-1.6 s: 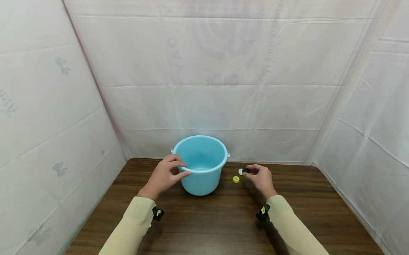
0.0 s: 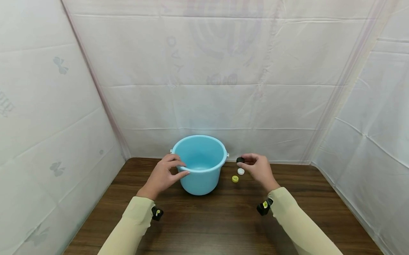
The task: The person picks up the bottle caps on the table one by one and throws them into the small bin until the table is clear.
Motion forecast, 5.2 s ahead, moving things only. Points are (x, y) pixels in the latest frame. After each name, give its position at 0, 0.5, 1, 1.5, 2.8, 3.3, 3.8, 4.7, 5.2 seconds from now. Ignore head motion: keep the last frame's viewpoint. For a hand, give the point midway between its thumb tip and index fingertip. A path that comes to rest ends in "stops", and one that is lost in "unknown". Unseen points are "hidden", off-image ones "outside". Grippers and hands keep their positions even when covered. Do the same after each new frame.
black bottle cap: (240, 160) (237, 157) (231, 155) (227, 152) (216, 148) (214, 147) hidden hidden hidden
right hand: (234, 162) (231, 159) (225, 157) (221, 154) (210, 149) (208, 148) (207, 148) (214, 147) (222, 148)

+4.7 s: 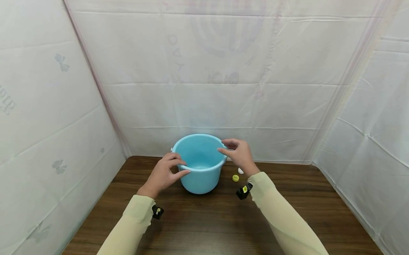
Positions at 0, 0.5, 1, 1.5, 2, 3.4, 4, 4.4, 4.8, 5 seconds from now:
right hand: (215, 146) (223, 147) (230, 151) (231, 159) (231, 166) (230, 176) stops

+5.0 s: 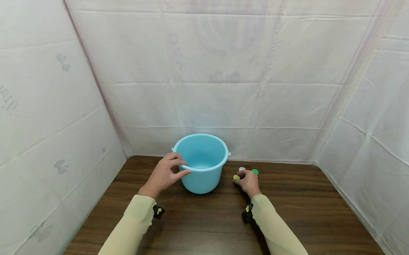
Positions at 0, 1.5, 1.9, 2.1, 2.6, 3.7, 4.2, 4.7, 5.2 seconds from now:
yellow bottle cap: (236, 178) (237, 176) (238, 175) (238, 175) (237, 173) (236, 166) (234, 160) (230, 154) (224, 152)
right hand: (231, 178) (232, 177) (233, 175) (233, 174) (231, 173) (229, 167) (228, 160) (223, 154) (217, 151)

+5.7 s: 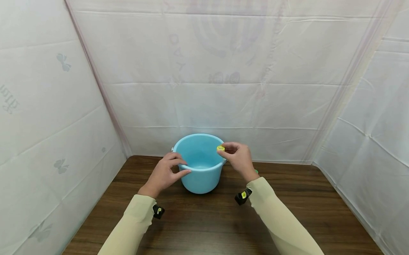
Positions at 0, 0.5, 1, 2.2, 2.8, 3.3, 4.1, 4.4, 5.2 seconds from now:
right hand: (214, 149) (211, 148) (208, 148) (212, 145) (224, 147) (232, 150) (244, 159) (247, 162) (247, 168)

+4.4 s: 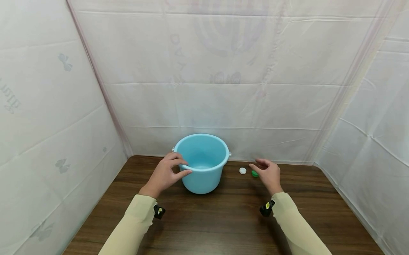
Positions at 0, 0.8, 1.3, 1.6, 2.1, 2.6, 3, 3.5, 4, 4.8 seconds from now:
right hand: (248, 163) (248, 168) (249, 169) (250, 170) (250, 172) (250, 173) (251, 173) (251, 174) (252, 173) (248, 170)

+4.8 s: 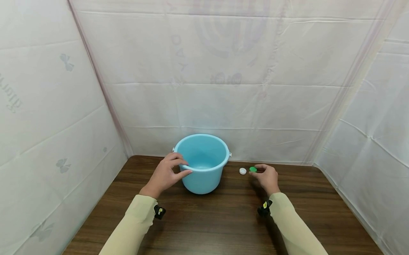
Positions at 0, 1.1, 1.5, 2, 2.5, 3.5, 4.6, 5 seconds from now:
green bottle cap: (253, 169) (251, 168) (250, 167) (248, 165) (245, 162) (235, 154) (227, 149) (224, 147)
right hand: (248, 170) (245, 169) (244, 168) (242, 166) (239, 162) (228, 155) (220, 150) (218, 148)

